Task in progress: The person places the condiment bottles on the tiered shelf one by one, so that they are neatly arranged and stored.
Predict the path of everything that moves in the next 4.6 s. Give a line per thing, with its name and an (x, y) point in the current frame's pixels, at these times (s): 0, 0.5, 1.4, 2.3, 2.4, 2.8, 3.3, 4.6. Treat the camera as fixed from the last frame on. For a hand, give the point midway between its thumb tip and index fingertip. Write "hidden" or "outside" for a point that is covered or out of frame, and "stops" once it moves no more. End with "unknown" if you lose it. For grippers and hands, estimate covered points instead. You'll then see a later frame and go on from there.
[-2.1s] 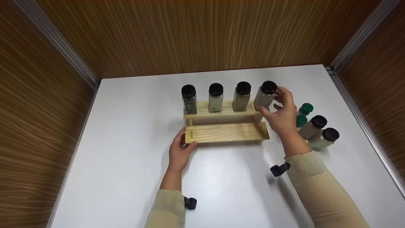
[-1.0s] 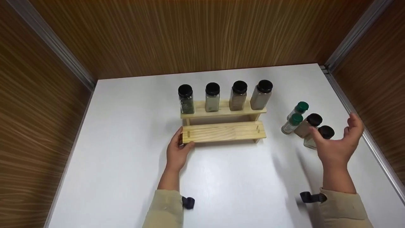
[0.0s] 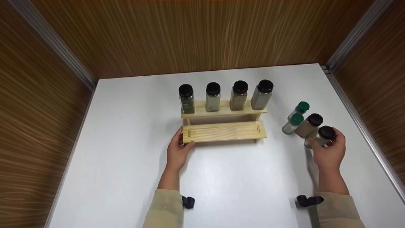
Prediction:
black-capped jar of pale green spice: (320, 137) (317, 142) (270, 137) (216, 126) (213, 127) (200, 126) (191, 127) (188, 129)
right hand: (325, 131) (321, 135) (274, 135) (217, 122) (213, 123) (201, 122) (192, 123) (199, 125)

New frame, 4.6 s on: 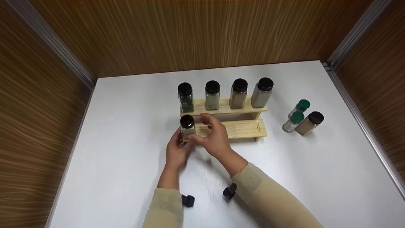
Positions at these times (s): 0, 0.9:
right hand: (198, 123) (264, 108)

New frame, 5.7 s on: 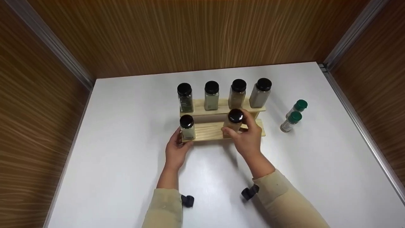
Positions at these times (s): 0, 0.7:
black-capped jar of brown spice: (233, 122) (213, 124)
right hand: (233, 118) (213, 120)

